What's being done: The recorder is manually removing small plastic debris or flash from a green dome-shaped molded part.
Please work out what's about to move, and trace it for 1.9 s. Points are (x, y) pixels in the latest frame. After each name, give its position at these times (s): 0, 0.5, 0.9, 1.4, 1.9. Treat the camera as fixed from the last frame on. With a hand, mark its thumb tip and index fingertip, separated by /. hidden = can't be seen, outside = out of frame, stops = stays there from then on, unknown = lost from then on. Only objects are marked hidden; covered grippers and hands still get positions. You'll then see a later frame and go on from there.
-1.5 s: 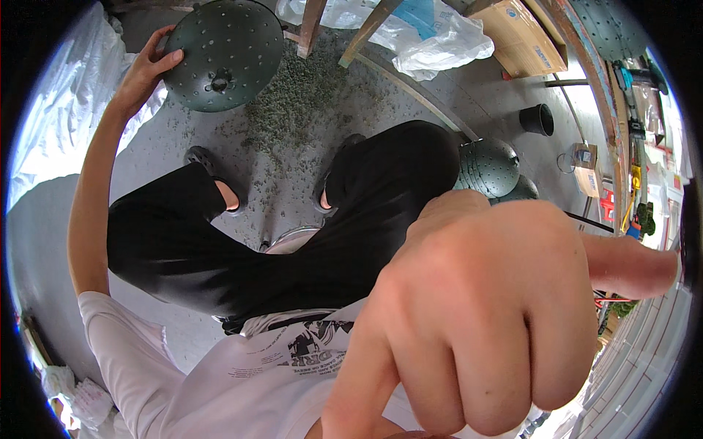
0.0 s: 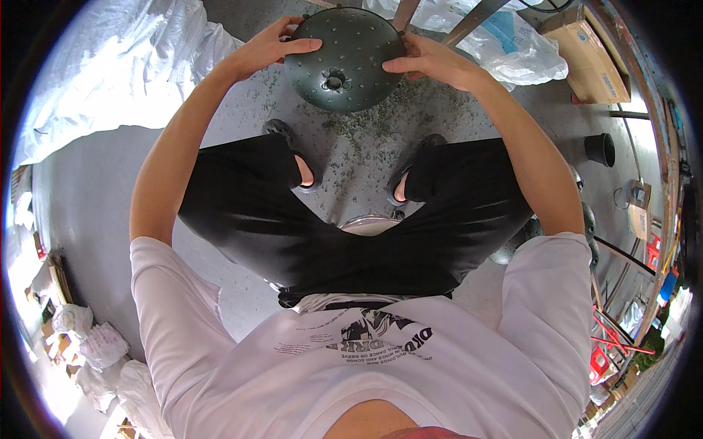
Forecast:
dark green perforated plastic dome: (345, 59) (347, 60) (377, 72) (454, 112) (465, 124)
left hand: (318, 48)/(300, 20) (317, 45)/(299, 28) (321, 110)/(327, 27) (381, 132)/(406, 44) (396, 138)/(429, 55)
right hand: (382, 66)/(390, 46) (378, 60)/(388, 41) (425, 62)/(433, 42) (478, 165)/(508, 92) (486, 179)/(520, 109)

